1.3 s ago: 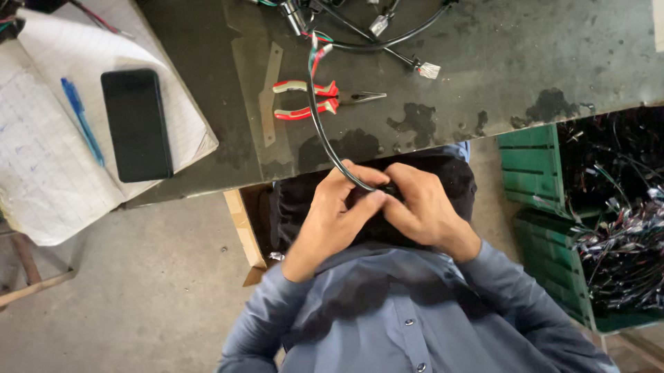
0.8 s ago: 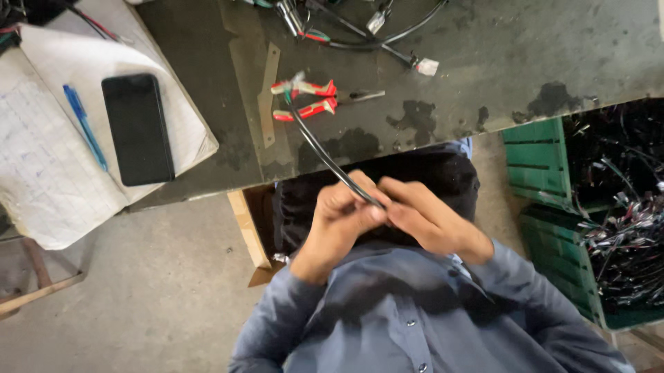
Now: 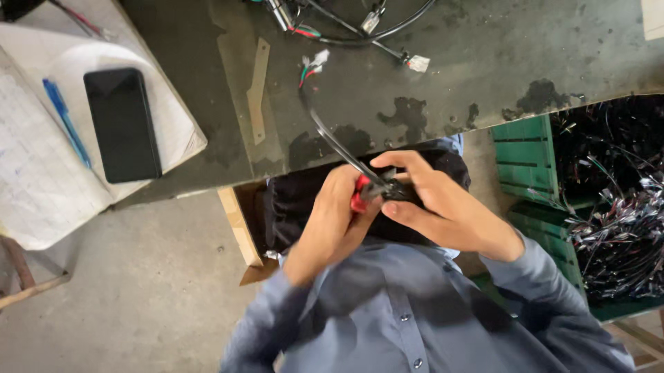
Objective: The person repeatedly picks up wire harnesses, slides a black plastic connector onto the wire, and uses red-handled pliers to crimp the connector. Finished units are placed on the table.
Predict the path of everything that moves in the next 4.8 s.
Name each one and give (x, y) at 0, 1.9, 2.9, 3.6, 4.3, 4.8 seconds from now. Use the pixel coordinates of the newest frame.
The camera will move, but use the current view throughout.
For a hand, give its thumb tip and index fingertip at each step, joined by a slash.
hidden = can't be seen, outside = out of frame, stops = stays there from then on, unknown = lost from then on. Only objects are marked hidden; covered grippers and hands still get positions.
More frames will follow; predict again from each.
red-handled pliers: (364, 193) (338, 184) (344, 86) stops
black wire harness with connector: (338, 148) (503, 109) hidden hidden hidden hidden
black wire harness with connector: (358, 41) (358, 41) hidden (426, 179) (290, 140) (298, 135)
left hand: (374, 200)/(365, 183) (343, 190)/(335, 176) outside (400, 197)/(395, 186) (304, 173)/(330, 189) (296, 161)/(324, 174)
right hand: (388, 208)/(378, 164) (485, 132)/(483, 115) (365, 193)/(371, 167) (490, 122)/(463, 138) (361, 213)/(360, 195) (360, 202)/(360, 181)

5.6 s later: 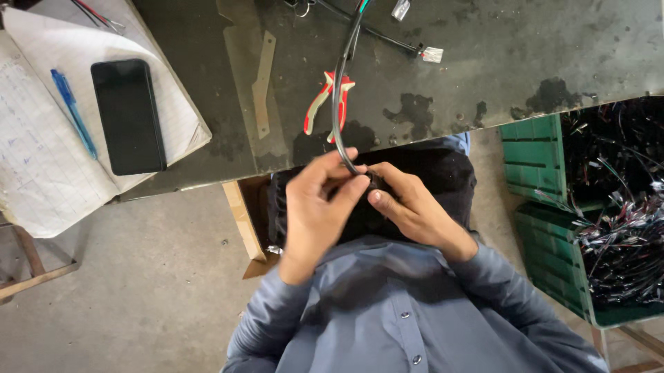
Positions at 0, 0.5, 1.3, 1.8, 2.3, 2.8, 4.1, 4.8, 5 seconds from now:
red-handled pliers: (337, 84) (337, 84) (348, 122) (374, 186) (355, 195) (360, 187) (323, 99) (316, 104) (316, 104)
black wire harness with connector: (336, 124) (308, 155) (367, 91) (335, 139) (332, 128) (331, 129) (527, 9) (500, 32) (500, 32)
black wire harness with connector: (371, 31) (371, 31) (371, 31) (371, 31) (371, 31) (371, 31) (371, 31) (403, 144) (411, 174)
left hand: (359, 182)/(350, 156) (367, 185)/(370, 171) (352, 138)/(339, 114) (385, 191)/(377, 180) (362, 202)/(352, 194) (373, 194)/(361, 183) (336, 110)/(314, 65) (317, 119)/(320, 104) (386, 189)/(389, 187)
right hand: (366, 193)/(360, 170) (369, 183)/(375, 164) (392, 165)/(393, 141) (390, 196)/(375, 165) (380, 179)/(377, 157) (373, 180)/(382, 161) (516, 60)/(544, 26) (400, 170)/(408, 139) (419, 149)/(407, 150)

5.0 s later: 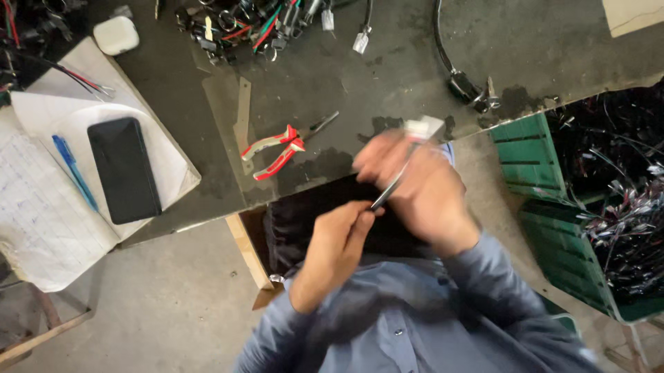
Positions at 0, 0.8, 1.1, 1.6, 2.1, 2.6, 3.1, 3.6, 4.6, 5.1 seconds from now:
red-handled pliers: (294, 140) (294, 140) (294, 140) (294, 140) (294, 140) (300, 136) (353, 202) (340, 207) (348, 217) (311, 113)
black wire harness with connector: (388, 192) (260, 181) (275, 177) (295, 156) (282, 163) (340, 119) (309, 158) (311, 146) (314, 160) (477, 24)
left hand: (366, 208)/(369, 206) (279, 199)/(309, 194) (332, 196)/(324, 180) (338, 202)/(321, 178) (350, 216)/(353, 196) (311, 159)/(287, 135) (365, 212)/(355, 200) (349, 220)/(337, 210) (359, 220)/(347, 211) (325, 131)/(294, 97)
right hand: (388, 169)/(379, 170) (344, 219)/(351, 195) (353, 205)/(350, 183) (347, 207)/(349, 182) (354, 214)/(358, 202) (368, 192)/(369, 167) (373, 214)/(359, 173) (356, 199)/(349, 178) (364, 204)/(368, 185) (486, 60)/(496, 35)

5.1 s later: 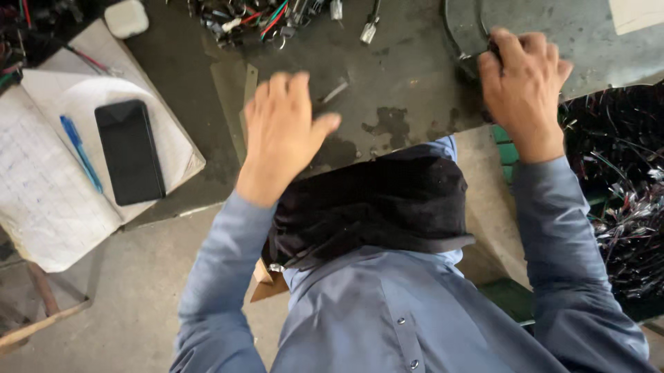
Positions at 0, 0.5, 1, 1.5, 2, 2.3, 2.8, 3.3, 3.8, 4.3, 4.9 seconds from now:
red-handled pliers: (322, 102) (301, 94) (301, 94) (301, 94) (301, 94) (301, 94) (301, 94) (301, 94) (301, 94) (301, 94) (323, 183)
black wire harness with connector: (454, 41) (538, 8) (544, 14) stops
black wire harness with connector: (483, 23) (560, 3) (569, 10) stops
black wire harness with connector: (375, 13) outside (349, 106) (405, 164) (360, 147) (268, 148) (316, 132) (294, 148) (280, 165) (297, 166) (354, 114)
left hand: (334, 121)/(306, 86) outside (299, 115)/(290, 92) (381, 196)/(386, 203) (350, 178)/(359, 191) (286, 181)/(317, 189) (353, 193)/(344, 174) (346, 196)/(328, 172) (362, 196)/(356, 168) (354, 199)/(357, 189) (342, 199)/(335, 186)
right hand: (492, 60)/(503, 36) (524, 44)/(543, 17) (381, 170)/(388, 158) (435, 129)/(410, 134) (390, 175)/(378, 162) (355, 205)/(353, 194) (354, 200)/(348, 175) (358, 211)/(346, 188) (352, 201)/(353, 179) (363, 205)/(365, 207) (387, 176)/(382, 156)

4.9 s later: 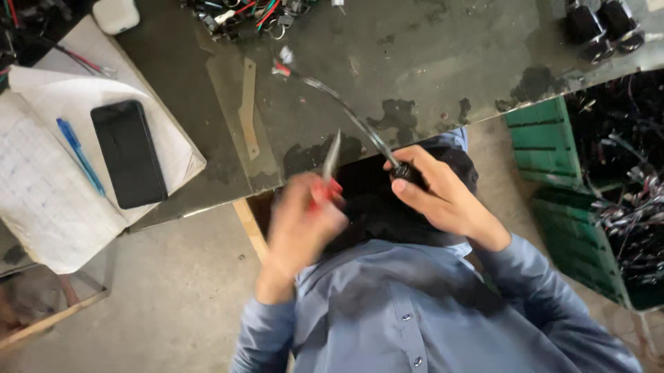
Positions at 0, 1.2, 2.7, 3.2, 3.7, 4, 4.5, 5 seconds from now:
red-handled pliers: (325, 189) (353, 199) (313, 117) (312, 117) (311, 113) (306, 133) (303, 81) (296, 97)
black wire harness with connector: (358, 121) (318, 140) hidden hidden hidden hidden hidden hidden
bunch of black wire harnesses: hidden hidden hidden hidden (278, 5) (303, 45) outside (260, 1)
black wire harness with connector: hidden hidden hidden hidden hidden hidden (348, 4) (365, 58)
left hand: (345, 205)/(337, 190) (365, 207)/(351, 197) (332, 128)/(301, 99) (332, 127)/(299, 96) (329, 131)/(296, 95) (307, 153)/(296, 126) (303, 107)/(294, 75) (319, 94)/(315, 76)
right hand: (392, 181)/(387, 159) (375, 183)/(379, 157) outside unknown

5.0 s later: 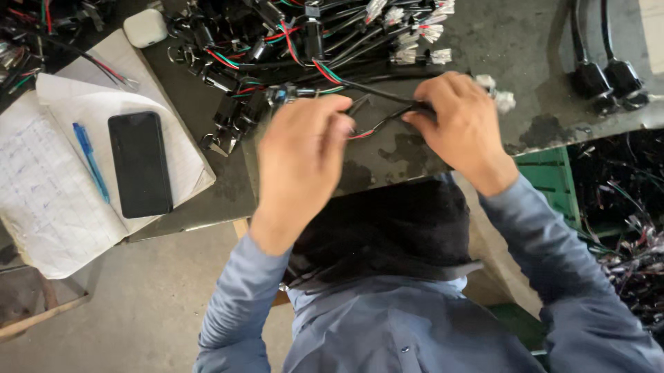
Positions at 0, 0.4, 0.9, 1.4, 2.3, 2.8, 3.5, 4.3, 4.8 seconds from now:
black wire harness with connector: (384, 95) (412, 69) (378, 100) (395, 197) (304, 156) (307, 186) (314, 169) (301, 184) (316, 214)
left hand: (343, 126)/(342, 111) (397, 111)/(382, 100) (312, 179)/(326, 172) (377, 231)/(376, 217) (346, 207)/(339, 186) (358, 222)/(346, 196) (361, 223)/(344, 195) (361, 216)/(364, 206) (387, 235)/(380, 224)
right hand: (405, 115)/(421, 100) (435, 80)/(448, 73) (518, 68)/(519, 58) (440, 138)/(413, 167) (366, 217)/(361, 201) (367, 228)/(365, 203) (364, 231)/(361, 204) (368, 226)/(376, 214) (386, 234)/(373, 229)

